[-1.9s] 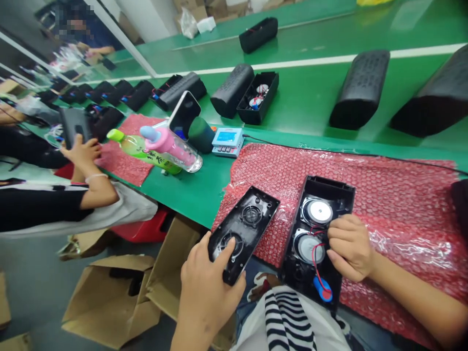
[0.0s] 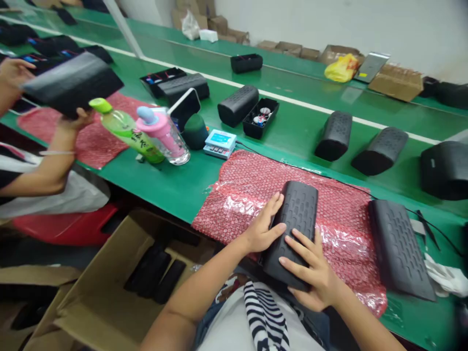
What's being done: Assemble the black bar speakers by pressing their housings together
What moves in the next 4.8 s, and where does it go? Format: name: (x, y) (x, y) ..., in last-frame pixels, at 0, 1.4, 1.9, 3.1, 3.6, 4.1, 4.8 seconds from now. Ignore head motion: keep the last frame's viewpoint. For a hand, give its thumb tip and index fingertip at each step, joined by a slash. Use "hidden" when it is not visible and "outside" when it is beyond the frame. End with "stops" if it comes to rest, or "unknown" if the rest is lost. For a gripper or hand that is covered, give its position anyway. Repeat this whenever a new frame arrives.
black speaker grille cover: (294, 229) (289, 231) (288, 238) (291, 212) (252, 207) (250, 206) (247, 206)
black speaker housing with drivers: (261, 116) (261, 116) (261, 116) (307, 130) (346, 210) (296, 224) (293, 223)
left hand: (284, 227)/(281, 196) (284, 226)/(273, 192) (285, 220)/(271, 187) (297, 186)/(292, 194) (272, 164)/(270, 175) unknown
right hand: (294, 282)/(280, 263) (298, 306)/(286, 252) (292, 212)/(287, 191) (313, 133)/(309, 139) (354, 216)/(346, 214) (310, 246)/(316, 225) (307, 237)/(307, 236)

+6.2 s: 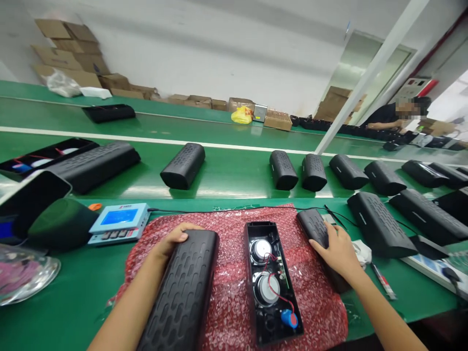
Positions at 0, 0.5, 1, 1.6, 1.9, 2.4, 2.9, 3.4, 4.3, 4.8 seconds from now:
black speaker grille cover: (183, 291) (184, 292) (183, 294) (183, 300) (183, 309) stops
black speaker housing with drivers: (271, 280) (271, 280) (271, 280) (271, 280) (271, 280) (271, 280) (262, 275) (258, 280) (239, 289) (253, 288)
black speaker grille cover: (322, 244) (329, 245) (327, 247) (333, 267) (305, 280) (271, 275) (269, 274) (267, 276) (258, 282) (270, 278)
right hand: (312, 241)/(321, 225) (321, 239)/(333, 220) (320, 241)/(328, 222) (337, 238)/(310, 239) (293, 256)/(300, 230) (251, 260)/(271, 229) (249, 262)/(269, 229) (248, 264)/(267, 230) (258, 256)/(268, 222) (279, 260)/(275, 243)

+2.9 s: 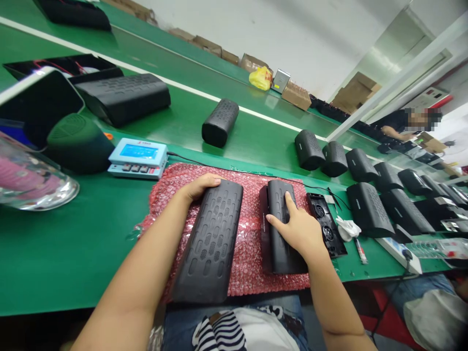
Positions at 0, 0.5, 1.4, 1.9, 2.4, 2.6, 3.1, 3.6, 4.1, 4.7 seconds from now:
black speaker grille cover: (211, 242) (212, 241) (211, 242) (210, 240) (206, 238) (186, 237) (220, 260) (263, 263) stops
black speaker housing with drivers: (267, 231) (267, 233) (267, 230) (270, 234) (266, 239) (272, 241) (296, 256) (303, 262) (297, 267) (300, 266)
black speaker grille cover: (286, 226) (284, 227) (285, 227) (284, 230) (274, 231) (279, 233) (281, 256) (286, 262) (282, 268) (282, 270)
left hand: (222, 184)/(229, 189) (222, 184)/(229, 189) (222, 185)/(227, 190) (225, 182)/(230, 181) (219, 251)/(215, 204) (200, 238)/(187, 195) (235, 255)/(200, 217) (276, 271)/(239, 236) (269, 269)/(237, 241) (270, 268)/(239, 241)
right hand: (270, 215)/(288, 193) (268, 216)/(287, 193) (290, 207)/(300, 182) (295, 217)/(288, 206) (280, 226)/(282, 205) (284, 228)/(283, 206) (287, 253)/(298, 217) (297, 268)/(304, 232) (305, 274)/(305, 244) (308, 267)/(308, 237)

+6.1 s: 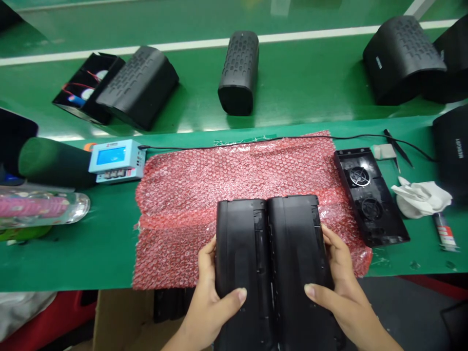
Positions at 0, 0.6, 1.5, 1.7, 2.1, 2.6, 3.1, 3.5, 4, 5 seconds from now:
black speaker housing with drivers: (303, 271) (302, 271) (302, 272) (303, 271) (302, 270) (302, 270) (302, 271) (302, 274) (305, 274) (330, 275)
black speaker grille cover: (278, 273) (278, 273) (278, 273) (279, 273) (278, 272) (278, 273) (279, 273) (280, 275) (283, 276) (305, 276)
right hand: (309, 277)/(322, 229) (308, 277)/(322, 229) (309, 274)/(322, 229) (309, 275)/(322, 228) (309, 275)/(322, 229) (309, 274)/(322, 228) (309, 275)/(323, 229) (291, 308)/(288, 264) (298, 299)/(281, 278) (324, 291)/(314, 283)

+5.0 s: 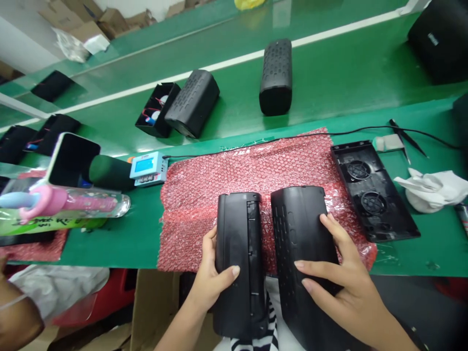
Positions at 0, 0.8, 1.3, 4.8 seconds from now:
black speaker grille cover: (237, 263) (230, 265) (235, 264) (197, 223)
black speaker housing with drivers: (314, 261) (294, 267) (293, 268) hidden
black speaker grille cover: (290, 261) (273, 267) (271, 268) hidden
left hand: (237, 265)/(221, 228) (228, 267)/(216, 227) (239, 266)/(219, 225) (199, 246)/(181, 211)
right hand: (308, 276)/(298, 268) (293, 264)/(277, 255) (304, 259)/(297, 244) unknown

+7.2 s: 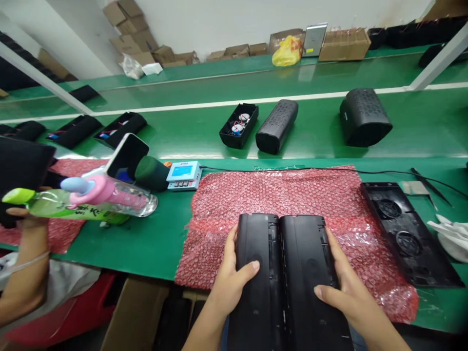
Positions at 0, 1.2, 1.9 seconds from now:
black speaker grille cover: (255, 281) (257, 277) (254, 254)
black speaker housing with drivers: (312, 281) (314, 289) (305, 259)
black speaker grille cover: (290, 283) (292, 286) (285, 259)
left hand: (255, 258)/(238, 226) (256, 254)/(237, 226) (244, 252)/(233, 231)
right hand: (314, 276)/(327, 231) (320, 296)/(328, 237) (316, 293)/(323, 238)

